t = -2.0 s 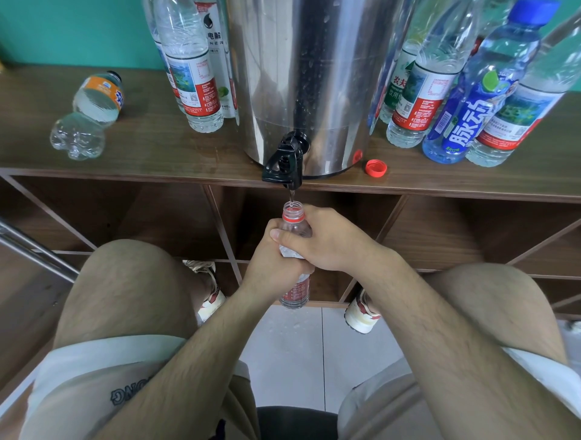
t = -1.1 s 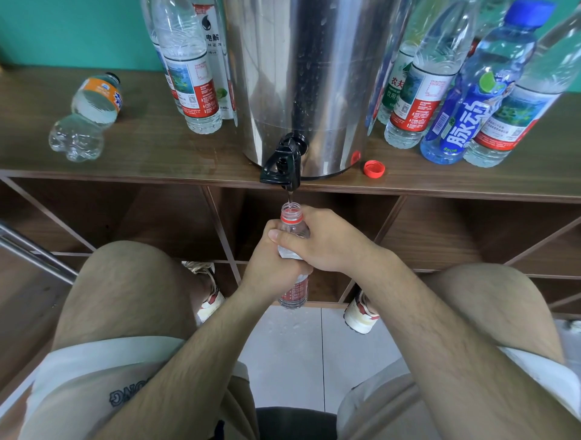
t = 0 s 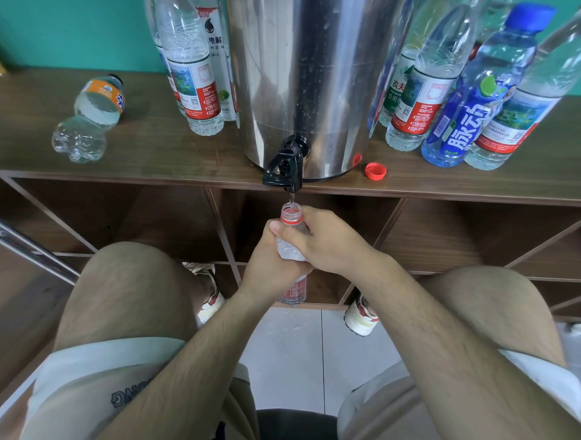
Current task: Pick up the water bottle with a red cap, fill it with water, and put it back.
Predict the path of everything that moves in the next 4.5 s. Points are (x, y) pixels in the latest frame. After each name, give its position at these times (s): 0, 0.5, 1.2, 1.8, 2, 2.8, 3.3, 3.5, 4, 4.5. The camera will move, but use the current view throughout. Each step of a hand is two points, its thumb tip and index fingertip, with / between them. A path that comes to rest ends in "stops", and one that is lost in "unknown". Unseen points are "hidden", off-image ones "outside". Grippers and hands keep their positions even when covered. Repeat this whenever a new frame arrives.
black dispenser tap lever: (281, 171) (281, 171) (295, 170) stops
left hand: (318, 257)/(297, 229) (317, 249)/(294, 216) (314, 249)/(288, 216) (313, 247)/(287, 216) (315, 246)/(289, 217) (311, 254)/(285, 222) stops
right hand: (273, 221)/(287, 232) (276, 215)/(299, 192) (303, 179)/(294, 167) (307, 177)/(296, 161) stops

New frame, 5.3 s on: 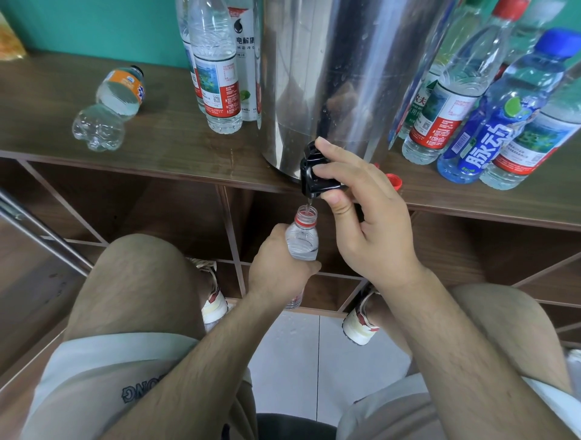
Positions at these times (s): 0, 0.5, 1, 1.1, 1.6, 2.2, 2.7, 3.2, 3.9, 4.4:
clear water bottle with red label: (300, 256) (301, 255) (302, 256) (302, 256) (301, 256) (301, 255) (299, 251) (299, 251) (302, 262) (303, 272)
red bottle cap: (394, 181) (394, 181) (394, 181) (394, 181) (394, 181) (394, 181) (394, 181) (392, 182) (330, 222) (328, 234)
black dispenser tap lever: (320, 176) (320, 177) (320, 176) (321, 176) (321, 176) (321, 175) (313, 133) stops
left hand: (319, 260)/(299, 235) (321, 259)/(299, 232) (321, 260)/(299, 234) (321, 259)/(300, 233) (320, 260)/(300, 234) (320, 259)/(299, 232) (319, 256)/(298, 228) (319, 255)/(296, 228) (320, 269)/(303, 240) (320, 283)/(309, 250)
right hand: (330, 183)/(320, 164) (330, 182)/(320, 166) (329, 184)/(320, 166) (330, 184)/(319, 167) (330, 184)/(320, 166) (330, 182)/(319, 169) (335, 138)/(326, 138) (378, 180)/(398, 159) (323, 235)/(326, 206) (330, 241)/(316, 223)

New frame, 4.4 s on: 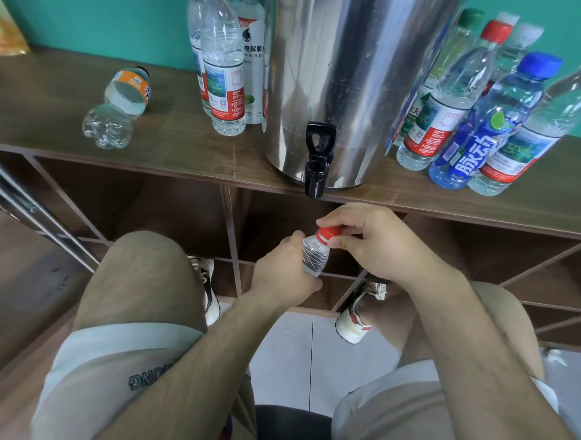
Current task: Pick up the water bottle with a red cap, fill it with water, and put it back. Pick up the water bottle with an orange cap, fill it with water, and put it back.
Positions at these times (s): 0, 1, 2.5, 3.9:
clear water bottle with red label: (302, 269) (315, 273) (427, 179) (172, 56)
red bottle cap: (329, 233) (340, 230) (510, 81) outside
left hand: (318, 280)/(308, 249) (329, 283)/(326, 258) (471, 180)/(439, 149) (160, 61)/(154, 37)
right hand: (329, 240)/(316, 222) (315, 218)/(351, 244) (478, 162)/(448, 159) (176, 95)/(203, 48)

